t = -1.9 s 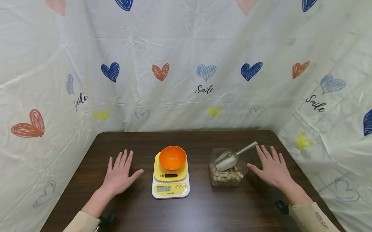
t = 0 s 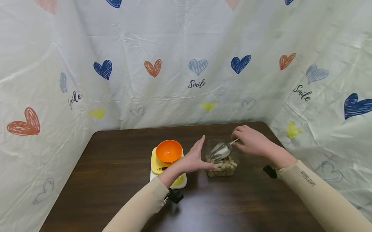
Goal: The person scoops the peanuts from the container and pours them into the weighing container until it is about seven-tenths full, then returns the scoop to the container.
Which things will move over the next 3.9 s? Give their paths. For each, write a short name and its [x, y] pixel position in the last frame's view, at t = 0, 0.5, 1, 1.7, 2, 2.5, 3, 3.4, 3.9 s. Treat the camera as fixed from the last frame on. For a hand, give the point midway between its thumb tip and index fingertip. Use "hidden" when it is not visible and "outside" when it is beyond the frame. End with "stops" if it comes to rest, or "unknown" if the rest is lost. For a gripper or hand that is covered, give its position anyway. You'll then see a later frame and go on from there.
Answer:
right hand: [238, 143] [237, 146] [241, 139] [238, 144] [237, 148] [237, 150] [234, 151] [236, 150] [238, 147]

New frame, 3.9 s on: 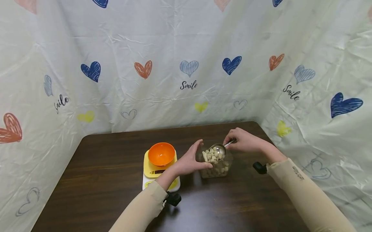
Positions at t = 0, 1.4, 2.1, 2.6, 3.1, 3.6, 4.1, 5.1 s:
metal scoop: [219, 150] [224, 145] [224, 144] [224, 144] [225, 144] [227, 144] [215, 142] [182, 142]
left hand: [212, 152] [213, 152] [212, 152] [212, 152] [211, 150] [194, 151] [158, 154] [161, 154]
right hand: [230, 147] [237, 142] [238, 141] [239, 143] [239, 145] [243, 145] [231, 144] [197, 142]

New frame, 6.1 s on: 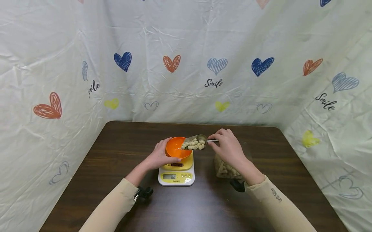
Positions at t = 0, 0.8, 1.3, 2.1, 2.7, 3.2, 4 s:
metal scoop: [200, 142] [201, 141] [218, 136] [246, 141] [242, 148] [240, 150] [237, 154]
left hand: [181, 149] [181, 149] [191, 147] [225, 155] [231, 152] stops
right hand: [213, 143] [216, 142] [235, 137] [262, 141] [257, 144] [253, 146] [248, 151]

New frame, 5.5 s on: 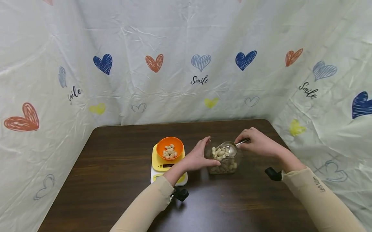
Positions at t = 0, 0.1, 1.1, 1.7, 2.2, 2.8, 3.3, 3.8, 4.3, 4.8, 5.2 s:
metal scoop: [228, 149] [229, 149] [231, 145] [229, 143] [230, 142] [231, 140] [226, 140] [212, 144] [197, 144] [191, 140] [188, 140]
left hand: [220, 149] [220, 149] [220, 150] [220, 150] [221, 150] [218, 149] [194, 147] [170, 149] [166, 149] [169, 149] [170, 149]
right hand: [242, 146] [242, 146] [244, 141] [242, 139] [242, 139] [246, 138] [241, 139] [228, 144] [212, 143] [206, 140] [202, 138]

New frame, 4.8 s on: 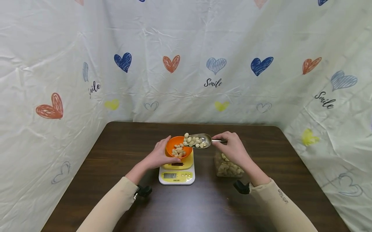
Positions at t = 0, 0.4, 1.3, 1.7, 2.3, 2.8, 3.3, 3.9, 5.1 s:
metal scoop: [202, 140] [200, 140] [201, 137] [212, 134] [245, 134] [245, 145] [240, 150] [235, 153] [239, 152]
left hand: [180, 148] [180, 148] [180, 148] [181, 144] [214, 148] [229, 152] stops
right hand: [217, 142] [214, 140] [216, 137] [227, 135] [262, 134] [259, 143] [255, 144] [245, 150] [253, 150]

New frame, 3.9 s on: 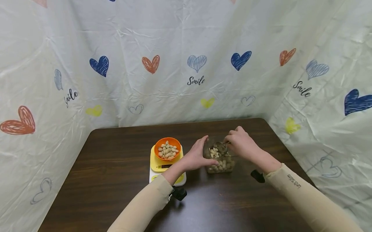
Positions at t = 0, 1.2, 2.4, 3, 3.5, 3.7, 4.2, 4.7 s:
metal scoop: [222, 149] [225, 148] [227, 147] [227, 144] [227, 144] [227, 144] [228, 141] [227, 137]
right hand: [231, 145] [238, 144] [239, 142] [240, 139] [240, 140] [240, 139] [243, 138] [241, 134]

